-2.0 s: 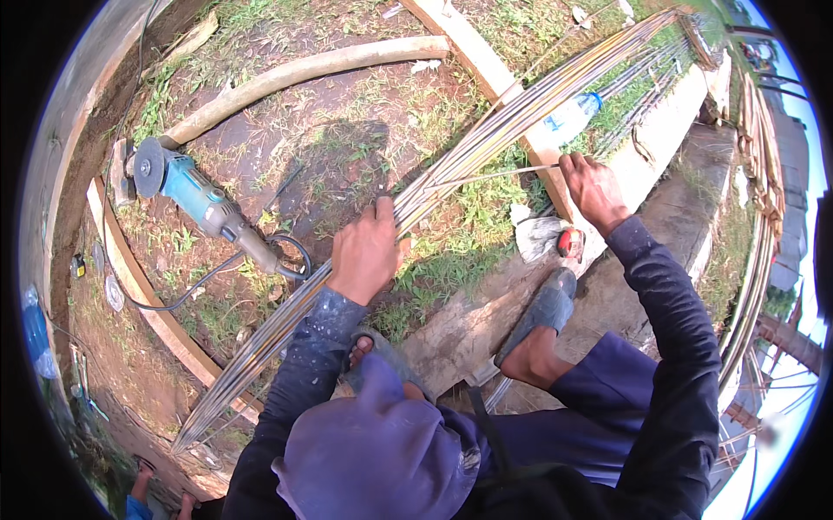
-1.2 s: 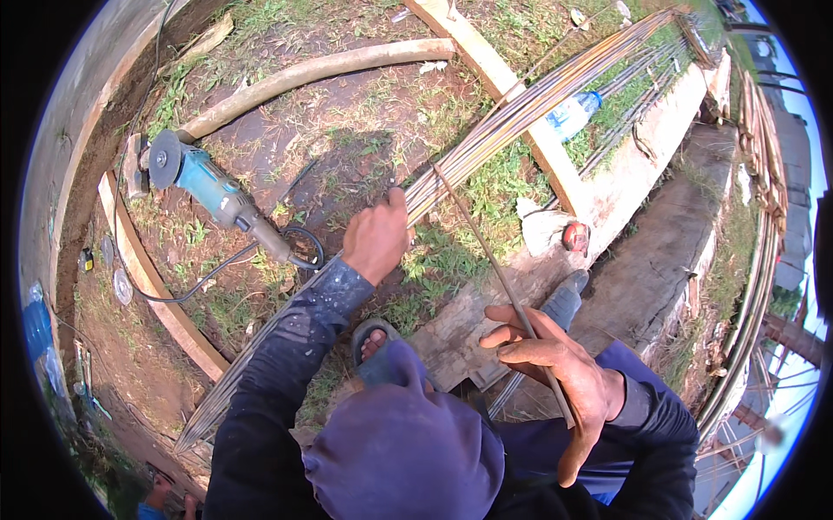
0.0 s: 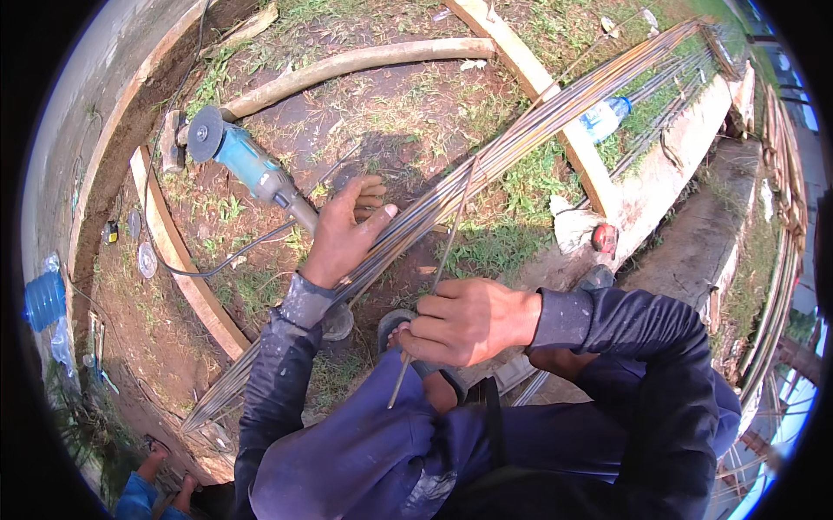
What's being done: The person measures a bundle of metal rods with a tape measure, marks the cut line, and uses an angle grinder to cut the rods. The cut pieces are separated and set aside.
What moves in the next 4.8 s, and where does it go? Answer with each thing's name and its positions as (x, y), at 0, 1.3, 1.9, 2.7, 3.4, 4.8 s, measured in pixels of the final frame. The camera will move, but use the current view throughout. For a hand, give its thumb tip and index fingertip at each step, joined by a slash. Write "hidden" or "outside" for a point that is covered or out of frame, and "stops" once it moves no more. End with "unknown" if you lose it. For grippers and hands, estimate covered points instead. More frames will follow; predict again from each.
short metal rod: (440, 270) (430, 255) (437, 193) (446, 117) hidden hidden
left hand: (391, 207)/(376, 179) (363, 211)/(352, 187) (297, 222)/(286, 213) (416, 236)/(403, 221) (415, 246)/(401, 226) (418, 243)/(403, 228)
right hand: (434, 349)/(426, 335) (400, 340)/(402, 320) (342, 67)/(350, 67) (377, 77)/(395, 62) (574, 115)/(567, 96) (562, 100)/(554, 92)

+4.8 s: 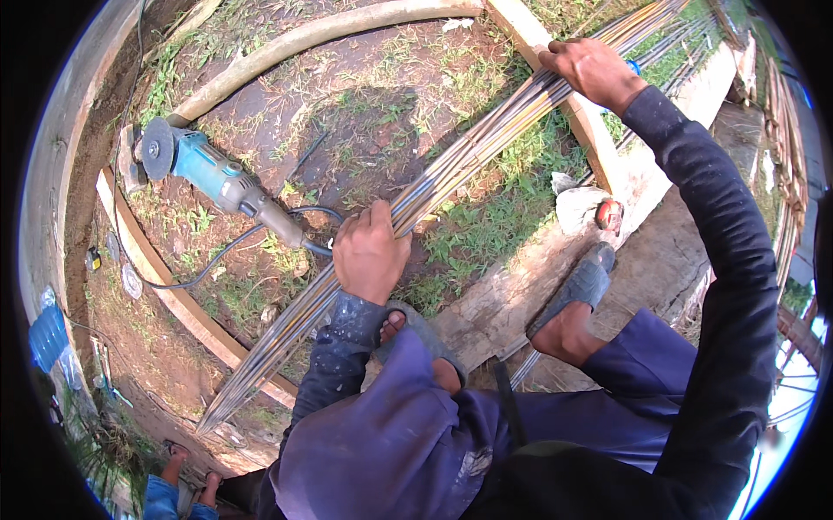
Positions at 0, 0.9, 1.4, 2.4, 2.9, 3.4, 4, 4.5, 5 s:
short metal rod: hidden hidden (490, 119) (507, 96) (529, 94) (525, 106) (499, 172) (392, 227) (408, 223)
left hand: (403, 233)/(383, 221) (401, 232)/(383, 221) (403, 229)/(385, 218) (398, 230)/(382, 221) (400, 229)/(382, 221) (418, 209)/(386, 221) (416, 227)/(384, 219) (325, 200)/(333, 174) (380, 225)/(374, 199)
right hand: (560, 62)/(551, 52) (548, 71)/(553, 66) (557, 49)/(536, 33) (566, 30)/(567, 29) (597, 52)/(588, 37) (598, 63)/(591, 50) (579, 256)/(585, 254) (327, 297)/(331, 310) (356, 307)/(364, 320)

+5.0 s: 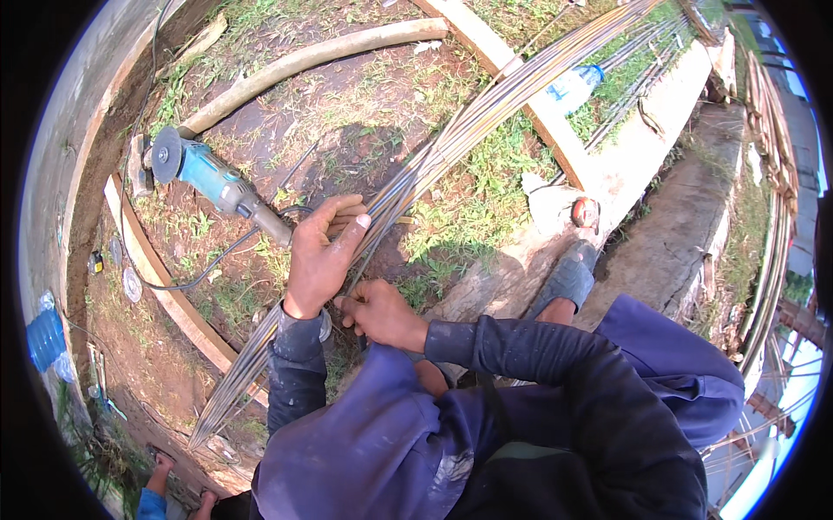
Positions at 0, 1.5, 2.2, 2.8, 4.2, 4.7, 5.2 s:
short metal rod: (389, 221) (436, 93) (417, 28) (417, 28) hidden hidden hidden
short metal rod: hidden hidden (463, 142) (456, 101) (438, 92) (425, 39) (572, 103)
left hand: (362, 220)/(358, 198) (388, 225)/(362, 203) (397, 234)/(370, 210) (406, 222)/(371, 208) (402, 220)/(370, 216) (405, 218)/(373, 214) (390, 226)/(369, 214)
right hand: (343, 304)/(351, 318) (392, 23)/(392, 38) (491, 69)/(513, 71) (455, 52)/(463, 59) (424, 14)/(427, 26) outside (571, 40)/(567, 58)

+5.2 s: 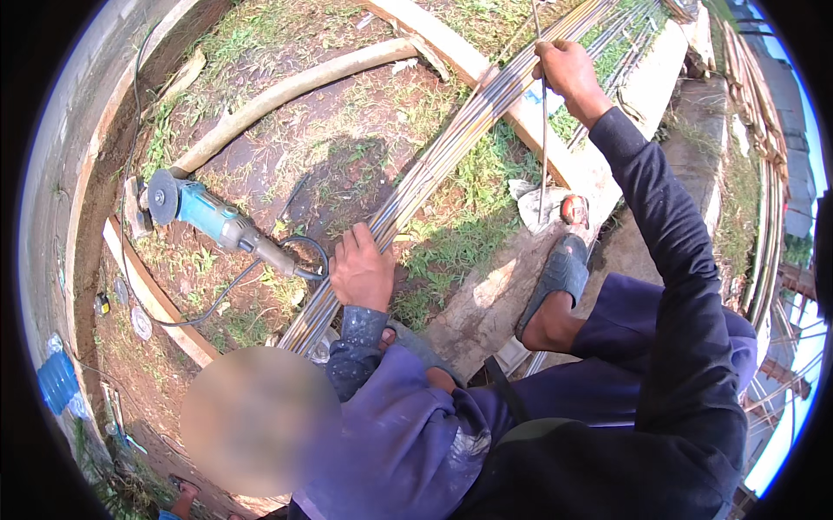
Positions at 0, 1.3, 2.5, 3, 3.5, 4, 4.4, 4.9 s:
red and black tape measure: (574, 209) (574, 209) (574, 209) (572, 210) (513, 229) (421, 296) (452, 296) (516, 294)
short metal rod: (544, 104) hidden hidden (461, 222) (461, 222) hidden hidden hidden
left hand: (383, 246)/(362, 238) (381, 242)/(363, 227) (344, 337)/(317, 330) (402, 293)/(384, 268) (441, 289)/(433, 264) (410, 297)/(408, 284) (418, 306)/(409, 301) (212, 470)/(212, 469)
right hand: (537, 43)/(534, 61) (405, 134)/(417, 122) (344, 149)/(348, 136) (566, 210)/(589, 201) (523, 209)/(505, 204) (436, 295)/(428, 272) (438, 311)/(421, 295) (553, 177)/(541, 170)

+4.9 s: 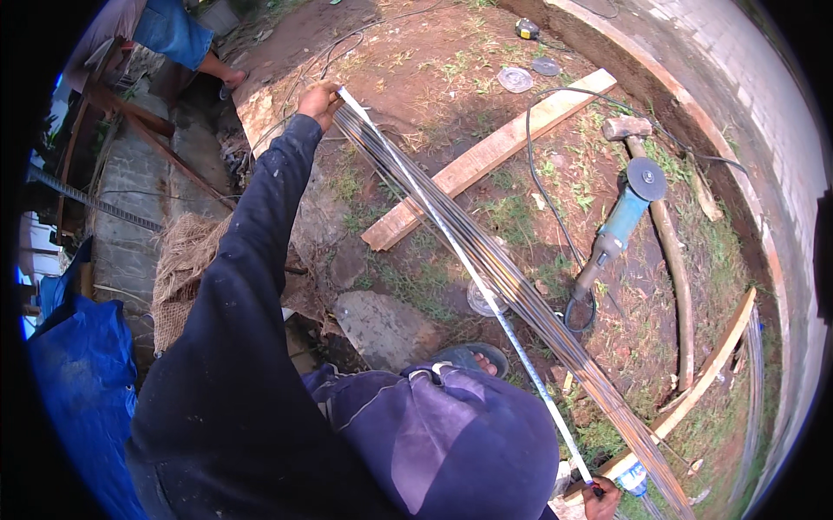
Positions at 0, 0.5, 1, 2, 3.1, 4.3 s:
red and black tape measure: (595, 489) (581, 428) (565, 384) (574, 419) (622, 459) (629, 449)
left hand: (346, 91)/(346, 91) (365, 116)/(372, 115) (374, 119)/(380, 120) (381, 135)/(375, 135) (340, 109)/(342, 102) (318, 98)/(324, 98)
right hand: (581, 489)/(585, 480) (577, 430)/(582, 420) (564, 387)/(569, 376) (560, 419)/(575, 407) (615, 456)/(627, 445) (616, 443)/(632, 435)

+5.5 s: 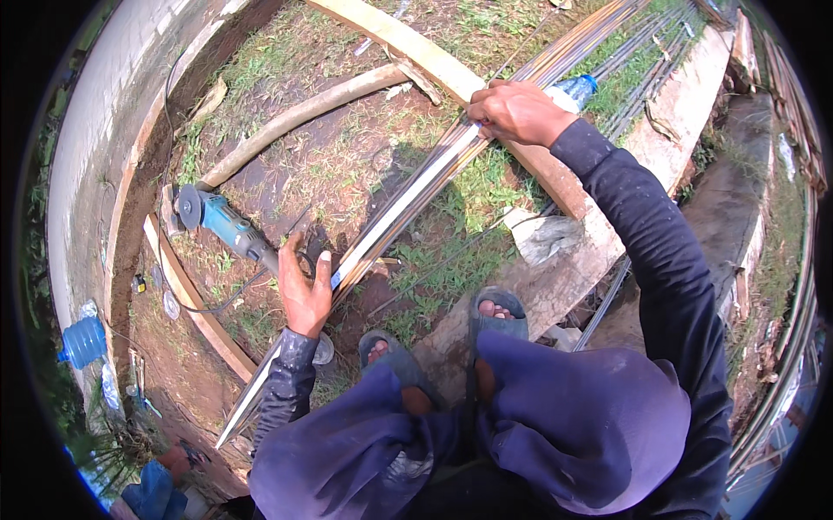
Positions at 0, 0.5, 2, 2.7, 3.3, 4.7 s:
red and black tape measure: (484, 125) (475, 129) (343, 121) (348, 183) (373, 149) (267, 313)
left hand: (321, 257)/(294, 236) (425, 192)/(391, 171) (462, 170)/(420, 144) (450, 176)/(442, 175) (454, 186)/(430, 166) (488, 158)/(472, 146)
right hand: (484, 126)/(475, 120) (481, 135)/(476, 120) (341, 149)/(327, 136) (324, 216)/(303, 181) (347, 179)/(342, 125) (232, 237)/(250, 235)

